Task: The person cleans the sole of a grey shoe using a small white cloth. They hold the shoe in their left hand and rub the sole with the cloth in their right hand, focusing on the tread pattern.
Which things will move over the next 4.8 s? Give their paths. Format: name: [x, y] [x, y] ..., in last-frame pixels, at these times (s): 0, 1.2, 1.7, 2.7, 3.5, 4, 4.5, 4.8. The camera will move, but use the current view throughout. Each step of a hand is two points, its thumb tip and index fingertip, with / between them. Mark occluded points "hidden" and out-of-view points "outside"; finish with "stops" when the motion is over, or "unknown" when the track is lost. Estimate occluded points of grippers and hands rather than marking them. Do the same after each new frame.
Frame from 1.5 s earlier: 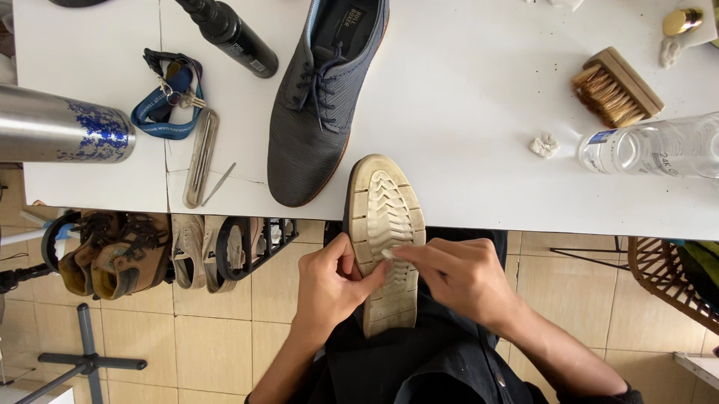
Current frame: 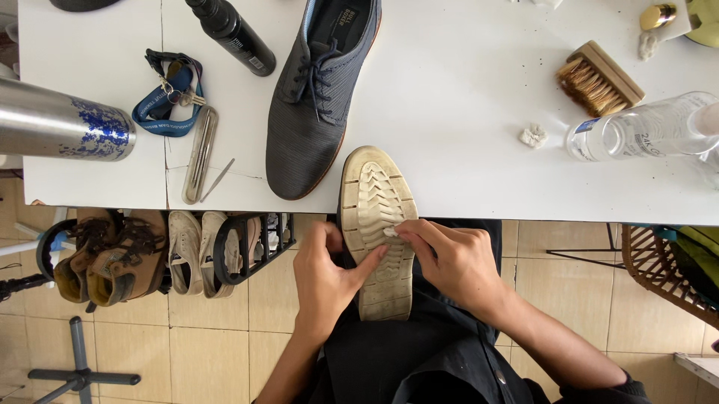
small white cloth wad: [390, 231] [382, 249] [379, 244] [380, 247] [384, 248] [396, 234] [398, 250] [393, 262]
left hand: [383, 247]/[335, 244] [390, 269]/[356, 200] [399, 261]/[368, 202] [398, 261]/[366, 196] [398, 262]/[366, 197] [404, 259]/[369, 197] [394, 257]/[352, 204] [389, 274]/[390, 245]
right hand: [410, 230]/[400, 234] [404, 249]/[391, 250] [410, 250]/[390, 246] [404, 246]/[389, 251] [414, 249]/[394, 253] [426, 236]/[405, 237] [409, 251]/[404, 249] [402, 262]/[399, 256]

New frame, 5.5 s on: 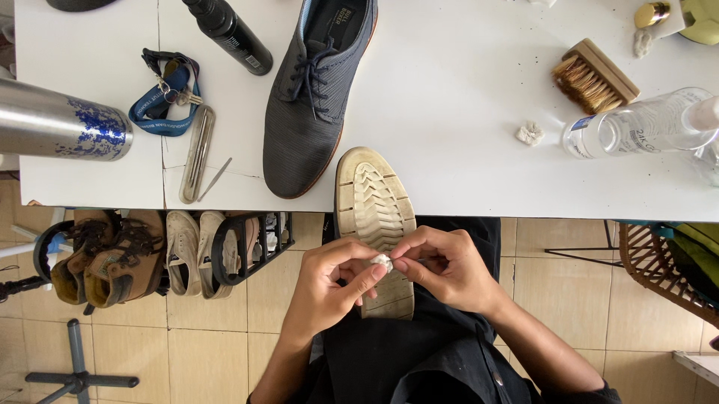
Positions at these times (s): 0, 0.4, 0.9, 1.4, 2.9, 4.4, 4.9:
small white cloth wad: [382, 263] [384, 259] [380, 253] [377, 244] [379, 261] [384, 252] [389, 232]
left hand: [385, 269]/[386, 265] [379, 264]/[386, 259] [383, 258]/[364, 250] [375, 255]/[371, 239] [379, 272]/[362, 261] [380, 267]/[341, 258] [381, 251]/[329, 191]
right hand: [394, 264]/[395, 258] [390, 269]/[383, 250] [394, 254]/[391, 249] [393, 252]/[385, 250] [388, 263]/[377, 270] [396, 250]/[386, 255] [399, 229]/[385, 227]

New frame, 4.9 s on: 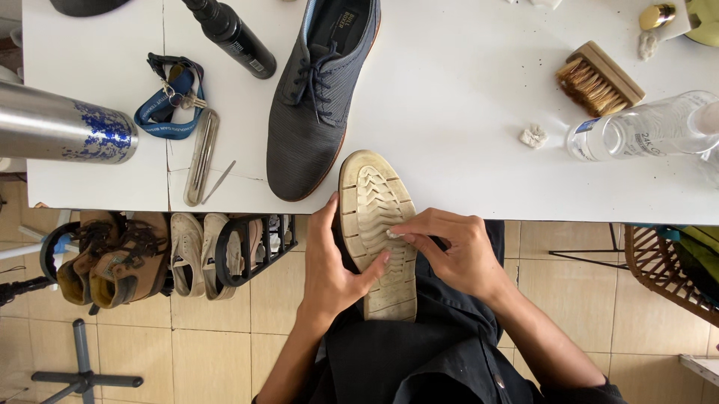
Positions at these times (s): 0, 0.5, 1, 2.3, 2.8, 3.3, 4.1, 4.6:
small white cloth wad: [393, 233] [373, 243] [399, 237] [400, 238] [400, 233] [398, 239] [400, 243] [403, 234]
left hand: [385, 252]/[333, 193] [401, 260]/[362, 209] [411, 256]/[374, 210] [413, 253]/[376, 206] [413, 254]/[377, 207] [414, 253]/[379, 207] [411, 252]/[377, 208] [419, 250]/[379, 207]
right hand: [404, 231]/[390, 229] [410, 267]/[382, 248] [430, 240]/[406, 240] [420, 240]/[408, 237] [446, 242]/[408, 234] [416, 238]/[405, 241] [416, 245]/[406, 243] [427, 237]/[408, 233]

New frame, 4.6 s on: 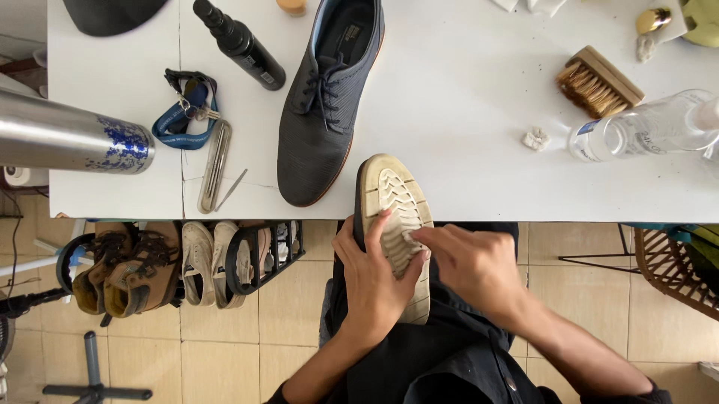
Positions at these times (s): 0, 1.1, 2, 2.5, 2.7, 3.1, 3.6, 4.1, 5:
small white cloth wad: [409, 236] [409, 234] [425, 238] [414, 236] [425, 237] [413, 237] [447, 226] [434, 234] [428, 237]
right hand: [432, 238]/[414, 234] [429, 237]/[418, 236] [451, 239]/[438, 236] [443, 263]/[418, 243] [456, 245]/[436, 237] [448, 243]/[420, 237] [463, 235]/[453, 225] [462, 240]/[438, 234] [446, 239]/[434, 237]

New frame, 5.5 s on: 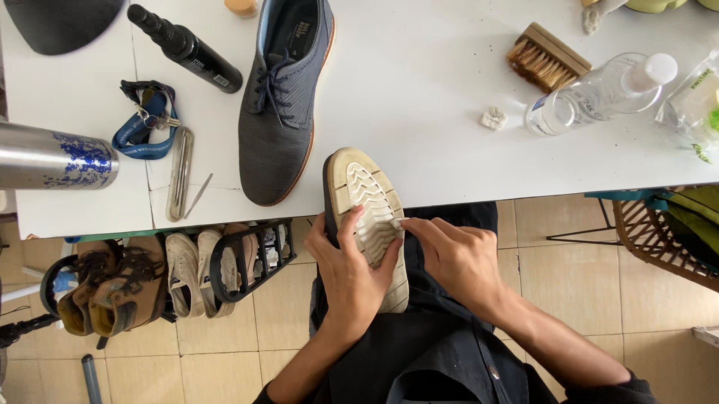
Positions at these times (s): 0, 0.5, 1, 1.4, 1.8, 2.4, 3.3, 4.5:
small white cloth wad: [397, 223] [397, 223] [402, 232] [396, 226] [413, 216] [383, 249] [386, 247] [381, 251]
left hand: [399, 242]/[357, 208] [398, 237]/[356, 208] [397, 239]/[358, 208] [400, 237]/[358, 207] [397, 240]/[353, 205] [388, 259]/[384, 251] [385, 252]/[386, 246] [375, 260]/[373, 250]
right hand: [417, 223]/[406, 222] [425, 224]/[403, 224] [413, 237]/[414, 237] [411, 232]/[409, 234] [429, 223]/[430, 229] [395, 251]/[397, 265] [388, 256]/[383, 241] [372, 280]/[390, 247]

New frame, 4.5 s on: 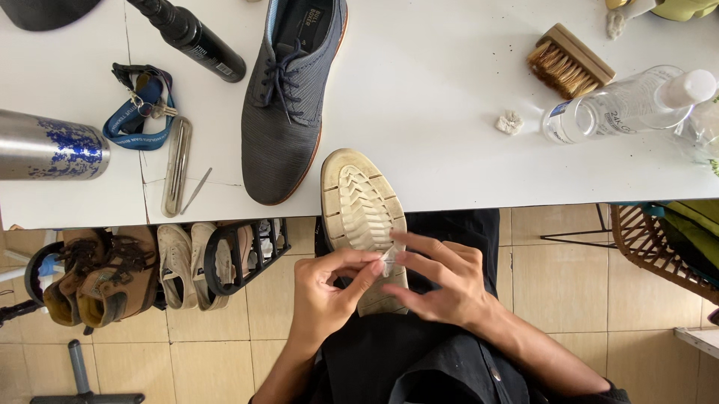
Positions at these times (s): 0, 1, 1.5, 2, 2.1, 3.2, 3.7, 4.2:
small white cloth wad: [390, 258] [391, 223] [391, 230] [401, 234] [403, 232] [424, 230] [419, 237] [419, 233]
left hand: [383, 268]/[381, 257] [377, 251]/[352, 269] [378, 247]/[353, 266] [368, 248]/[326, 255] [369, 251]/[322, 238] [400, 260]/[353, 214] [398, 262]/[347, 216] [391, 307]/[315, 224]
right hand: [379, 288]/[400, 256] [426, 226]/[395, 221] [412, 243]/[398, 234] [414, 234]/[407, 230] [413, 230]/[406, 227] [448, 234]/[434, 230] [437, 239]/[423, 238] [428, 231]/[424, 233]

